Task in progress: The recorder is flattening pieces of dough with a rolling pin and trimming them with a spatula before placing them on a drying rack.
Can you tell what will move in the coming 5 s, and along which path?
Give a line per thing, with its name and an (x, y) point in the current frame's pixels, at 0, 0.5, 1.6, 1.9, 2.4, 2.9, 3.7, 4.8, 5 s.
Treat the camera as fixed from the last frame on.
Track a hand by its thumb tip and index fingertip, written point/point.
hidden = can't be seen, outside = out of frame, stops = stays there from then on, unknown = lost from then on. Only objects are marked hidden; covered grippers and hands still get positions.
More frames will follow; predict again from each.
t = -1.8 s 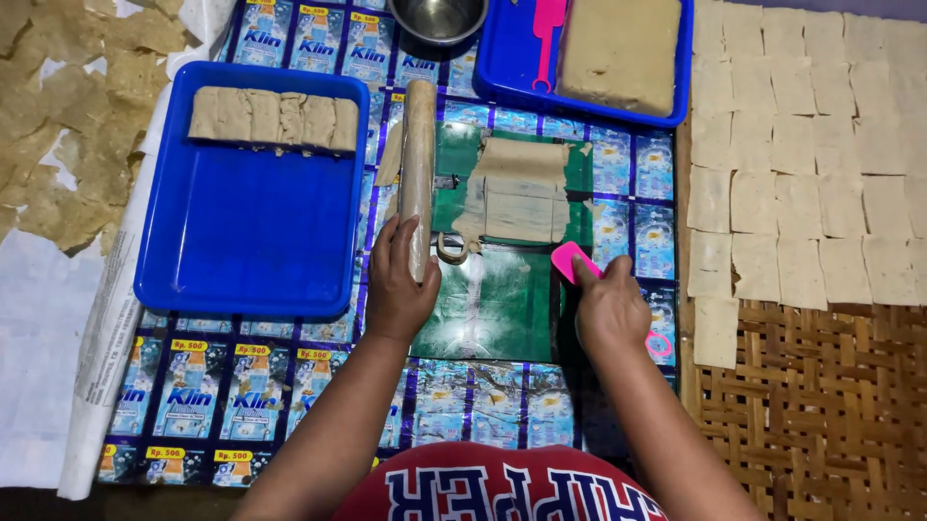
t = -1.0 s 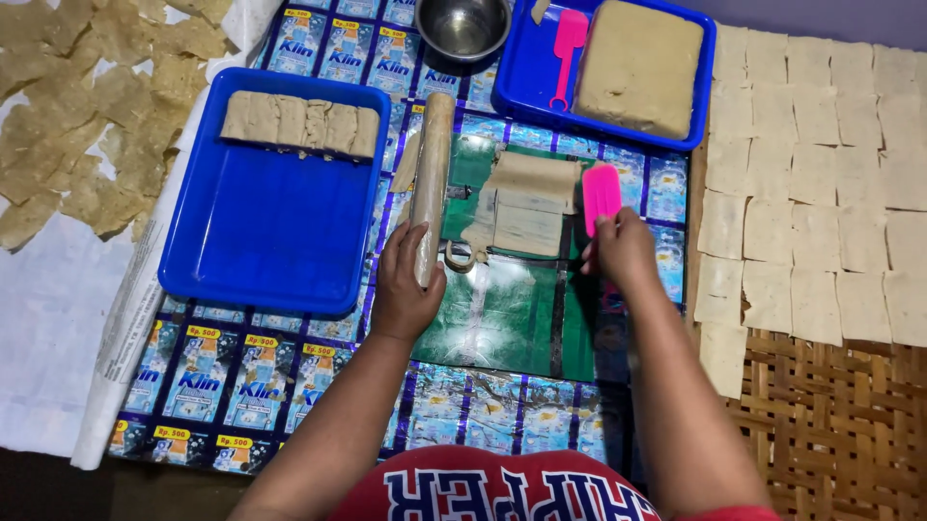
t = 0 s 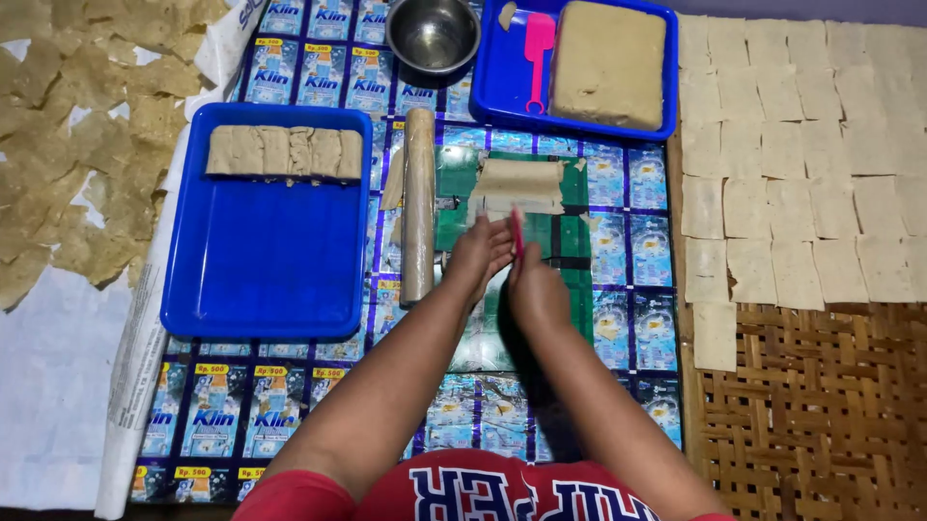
plastic-wrapped rolling pin: (417, 205) (417, 205) (417, 205) (417, 205) (417, 205) (417, 205) (417, 205) (387, 172) (436, 209)
pink plastic spatula: (517, 258) (521, 238) (587, 238) (587, 238) (587, 238) (587, 238) (587, 238) (582, 188) (570, 160)
thin rectangular dough piece: (500, 240) (496, 228) (620, 329) (698, 353) (722, 303) (729, 320) (734, 332) stops
left hand: (481, 207)/(508, 220) (467, 199)/(496, 217) (601, 299)/(600, 305) (658, 329)/(653, 328) (667, 333)/(666, 329) (639, 353)/(643, 351) (460, 285)/(460, 265) (387, 229)/(364, 179) (433, 241)/(443, 189)
right hand: (515, 262)/(524, 263) (520, 258)/(525, 241) (678, 331)/(660, 322) (748, 360)/(736, 352) (758, 334)/(750, 329) (766, 355)/(763, 352) (604, 297)/(601, 294) (564, 180)/(563, 166) (496, 231)/(493, 162)

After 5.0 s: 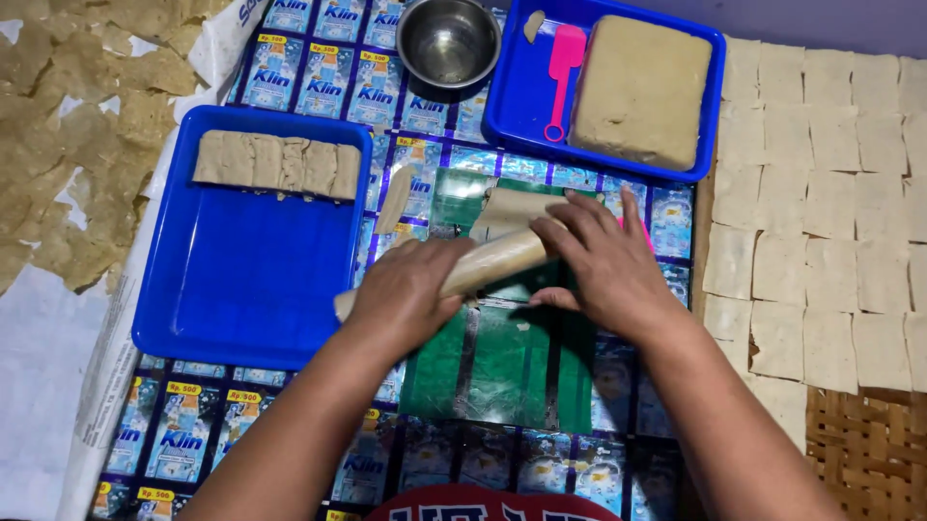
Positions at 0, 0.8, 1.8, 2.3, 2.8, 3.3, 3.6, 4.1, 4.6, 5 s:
plastic-wrapped rolling pin: (463, 269) (523, 212) (518, 233) (518, 247) (516, 248) (518, 248) (517, 267) stops
left hand: (457, 303)/(473, 247) (486, 159)/(469, 181) (473, 185)/(459, 209) (475, 198)/(461, 222) (475, 197)/(461, 217) (475, 208)/(472, 174) (475, 241)/(470, 202) (471, 248)/(463, 209) (474, 239)/(471, 200) (473, 236)/(469, 196)
right hand: (528, 301)/(533, 223) (576, 186)/(592, 201) (574, 211)/(579, 226) (571, 222)/(575, 238) (574, 227)/(582, 238) (554, 217)/(571, 174) (559, 253)/(571, 211) (560, 255)/(576, 214) (563, 240)/(575, 191) (558, 238)/(582, 195)

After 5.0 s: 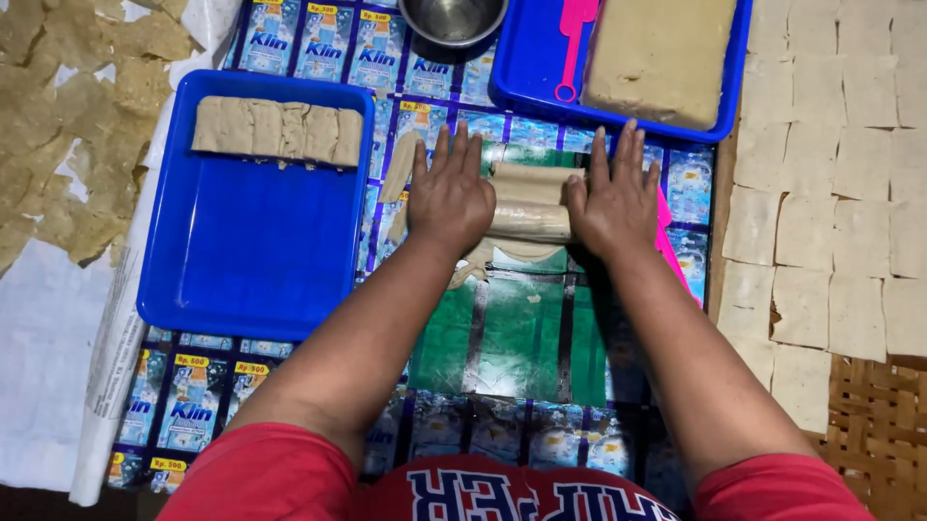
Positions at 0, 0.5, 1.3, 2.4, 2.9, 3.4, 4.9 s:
plastic-wrapped rolling pin: (529, 220) (525, 243) (680, 228) (528, 227) (519, 241) (524, 233) (516, 206)
left hand: (482, 179)/(478, 138) (484, 227)/(481, 185) (530, 258)/(546, 245) (484, 183)/(481, 143) (471, 215)/(465, 173) (475, 195)/(468, 156) (456, 202)/(458, 170)
right hand: (571, 180)/(598, 133) (554, 257)/(583, 203) (651, 304)/(685, 291) (571, 199)/(591, 164) (564, 239)/(584, 198) (568, 211)/(584, 171) (570, 269)/(587, 221)

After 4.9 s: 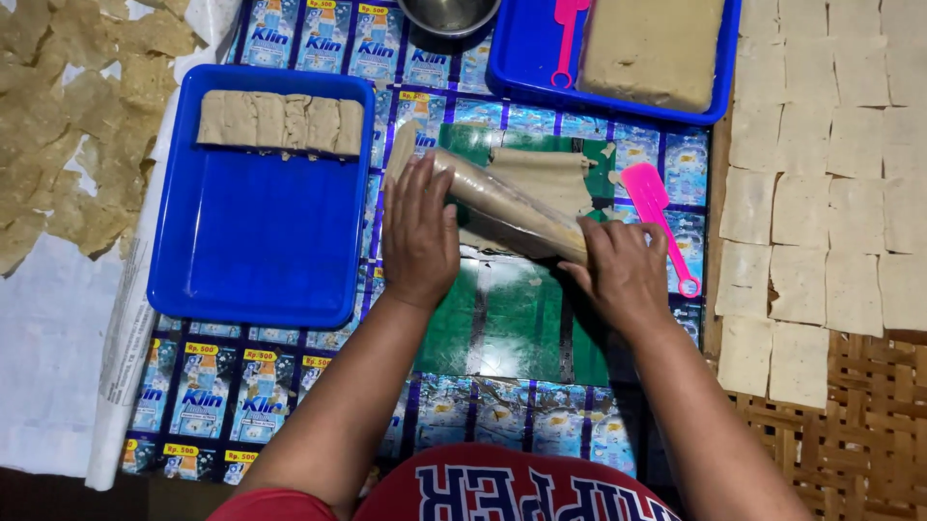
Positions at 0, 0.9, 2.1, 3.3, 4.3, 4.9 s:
plastic-wrapped rolling pin: (510, 205) (504, 207) (517, 221) (520, 173) (509, 198) (423, 146)
pink plastic spatula: (660, 224) (660, 224) (660, 224) (660, 224) (670, 208) (686, 210)
left hand: (449, 204)/(449, 171) (457, 167)/(447, 138) (470, 189)/(459, 164) (469, 123)/(461, 96) (465, 255)/(439, 214) (426, 226)/(406, 193)
right hand: (568, 267)/(582, 219) (541, 166)/(549, 125) (567, 196)/(586, 161) (568, 117)/(586, 74) (662, 192)/(696, 179) (648, 213)/(646, 209)

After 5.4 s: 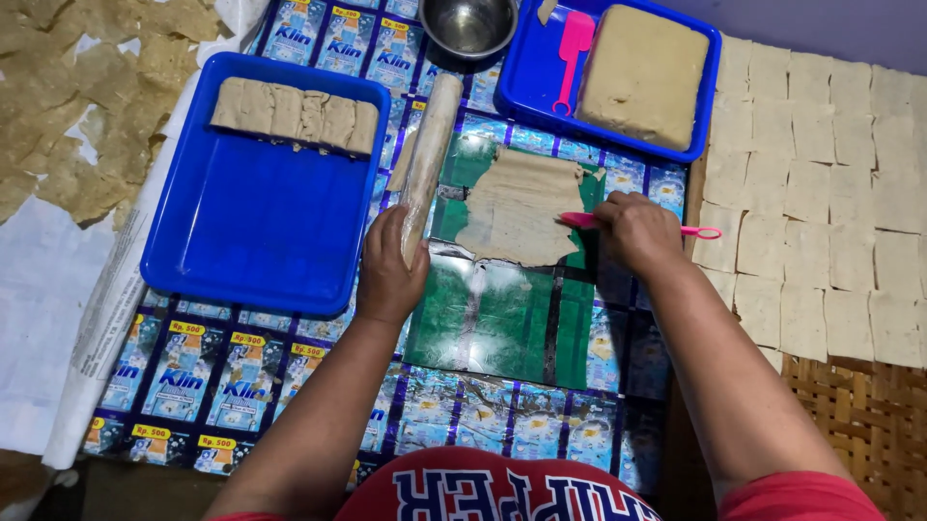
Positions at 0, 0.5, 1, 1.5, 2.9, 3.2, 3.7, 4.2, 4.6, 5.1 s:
pink plastic spatula: (637, 226) (589, 209) (595, 233) (567, 323) (492, 313) (493, 296) (537, 264) (632, 267) (609, 255) (555, 256)
right hand: (602, 222)/(606, 226) (547, 210)/(557, 212) (579, 217)/(586, 220) (561, 289)/(572, 293) (488, 284)/(501, 278) (491, 261)/(504, 259) (518, 247)/(530, 232) (599, 265)/(587, 254) (577, 255)/(562, 245) (526, 255)/(517, 248)

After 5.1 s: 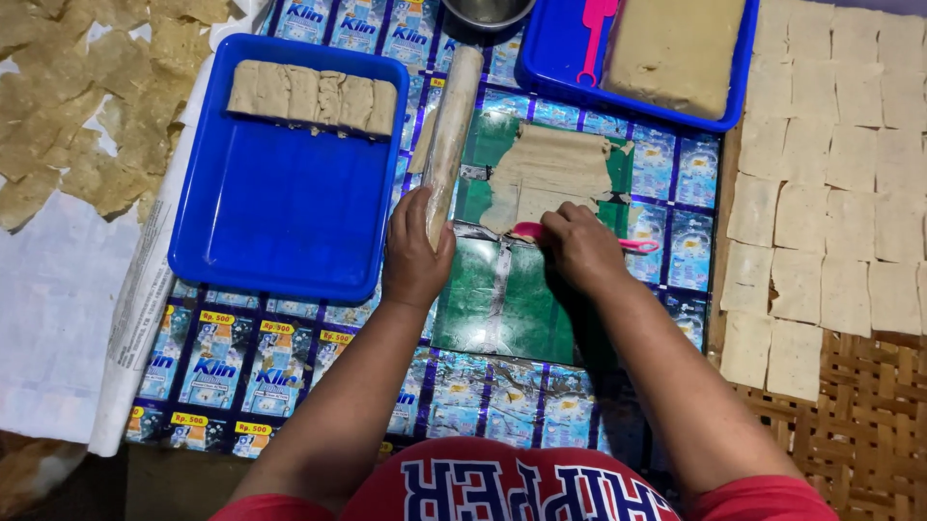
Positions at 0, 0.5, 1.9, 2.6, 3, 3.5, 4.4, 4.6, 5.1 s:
pink plastic spatula: (584, 239) (641, 314) (538, 280) (603, 275) (578, 264) (558, 236) (618, 265) stops
thin rectangular dough piece: (552, 208) (552, 208) (552, 208) (552, 208) (553, 215) (529, 225) (662, 301) (731, 342) (838, 344)
left hand: (447, 223)/(430, 190) (447, 224)/(430, 190) (450, 225)/(433, 193) (480, 241)/(486, 212) (533, 209)/(543, 205) (538, 199)/(537, 197) (638, 283)/(634, 271) (701, 335)/(696, 310) (714, 390)/(729, 346)
right hand: (554, 238)/(543, 231) (619, 292)/(609, 261) (518, 264)/(517, 251) (587, 248)/(597, 258) (575, 234)/(586, 239) (553, 260)/(561, 231) (717, 306)/(684, 295) (775, 349)/(753, 340) (868, 378)/(854, 367)

